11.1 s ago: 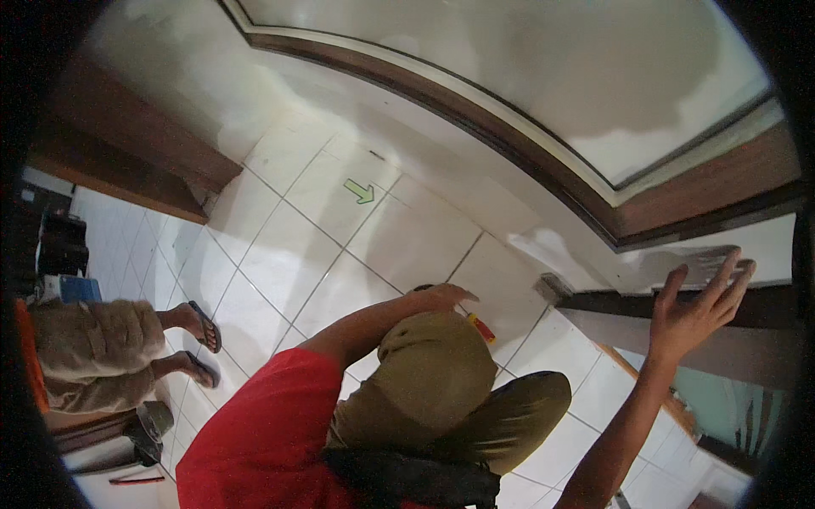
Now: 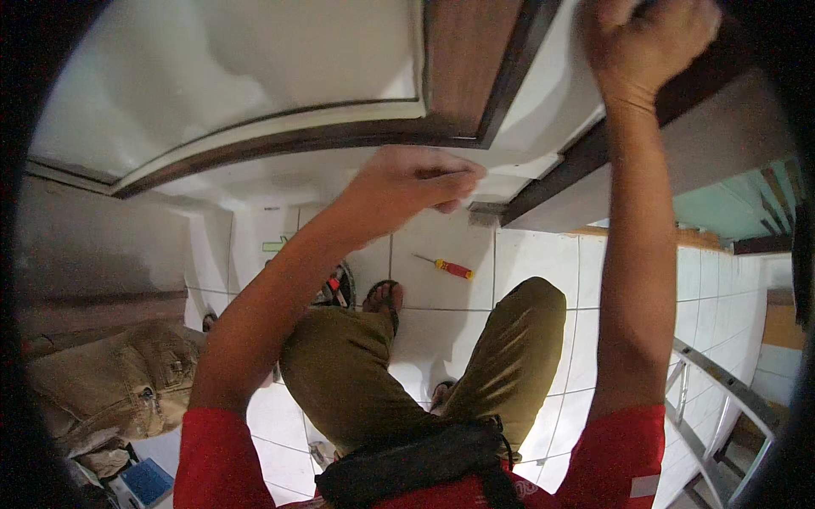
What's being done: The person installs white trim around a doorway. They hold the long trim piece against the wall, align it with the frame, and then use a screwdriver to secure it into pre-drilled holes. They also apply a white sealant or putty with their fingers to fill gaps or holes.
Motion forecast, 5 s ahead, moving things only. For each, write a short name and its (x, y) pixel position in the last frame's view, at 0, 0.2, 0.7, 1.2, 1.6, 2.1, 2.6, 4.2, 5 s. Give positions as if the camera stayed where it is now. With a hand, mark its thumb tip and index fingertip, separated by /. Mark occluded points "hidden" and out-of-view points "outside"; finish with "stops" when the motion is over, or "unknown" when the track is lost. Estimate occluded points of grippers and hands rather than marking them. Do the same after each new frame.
red and yellow screwdriver: (448, 267) (448, 267) (448, 267) (448, 267) (448, 267) (448, 267) (448, 267) (501, 249) (539, 212)
left hand: (468, 189)/(465, 180) (543, 157)/(535, 160) (528, 139)/(529, 140) (529, 134)/(534, 137) (530, 130)/(532, 136) (529, 133)/(533, 133) (529, 130)/(534, 131) (510, 120)/(517, 125) (526, 121)/(531, 127)

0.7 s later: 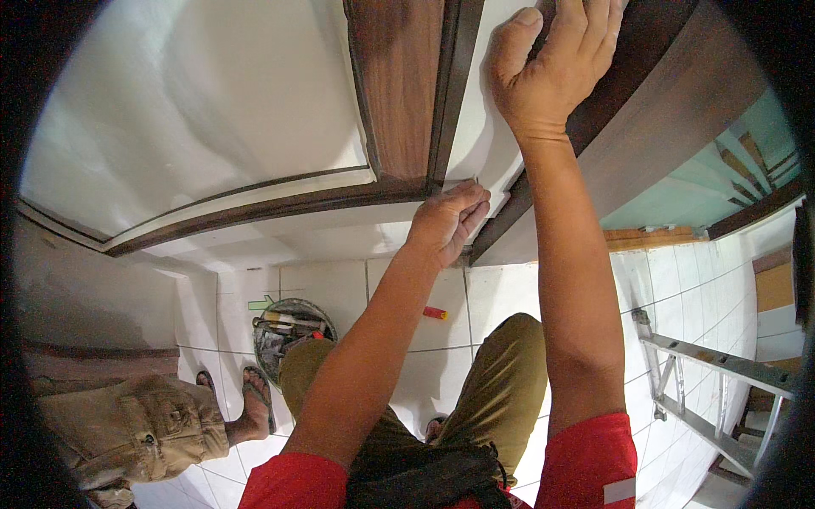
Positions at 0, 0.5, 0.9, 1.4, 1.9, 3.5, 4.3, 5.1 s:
red and yellow screwdriver: (433, 312) (433, 312) (433, 312) (433, 312) (433, 312) (468, 287) (490, 247) (487, 245)
left hand: (475, 185)/(478, 185) (476, 180)/(481, 181) (476, 177)/(480, 181) (476, 179)/(480, 179) (475, 177)/(480, 176) (458, 170)/(465, 173) (472, 169)/(478, 173) (473, 170)/(478, 174)
right hand: (542, 7)/outside (543, 5)/outside (541, 5)/outside (542, 5)/outside (546, 3)/outside (465, 297)/(461, 300) (488, 269)/(502, 246) (483, 267)/(505, 245)

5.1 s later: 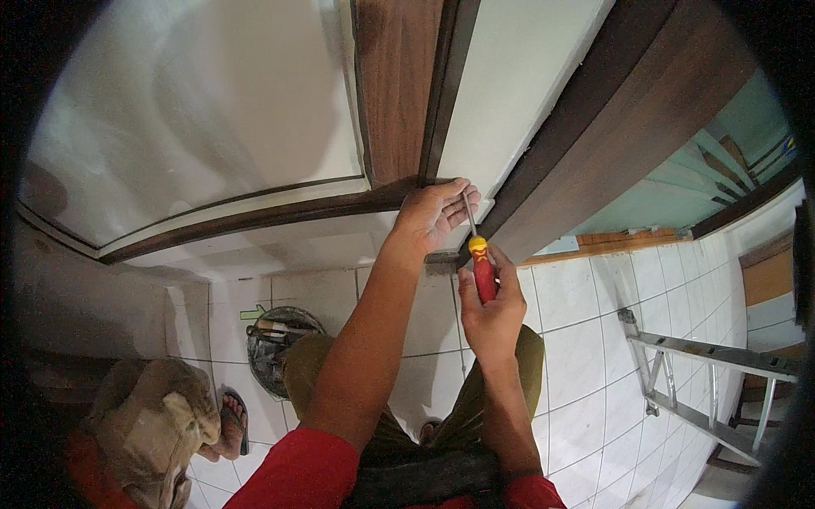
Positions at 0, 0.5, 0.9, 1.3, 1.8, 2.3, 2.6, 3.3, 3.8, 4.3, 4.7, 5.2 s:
right hand: (475, 270)/(496, 249) (483, 265)/(493, 257) (485, 261)/(480, 258) (492, 264)/(480, 261) (485, 266)/(478, 262) (478, 263)/(469, 258) (476, 266)/(481, 261) (473, 269)/(492, 261) (470, 274)/(482, 263) (469, 272)/(485, 250) (471, 274)/(480, 251) (473, 266)/(482, 242)

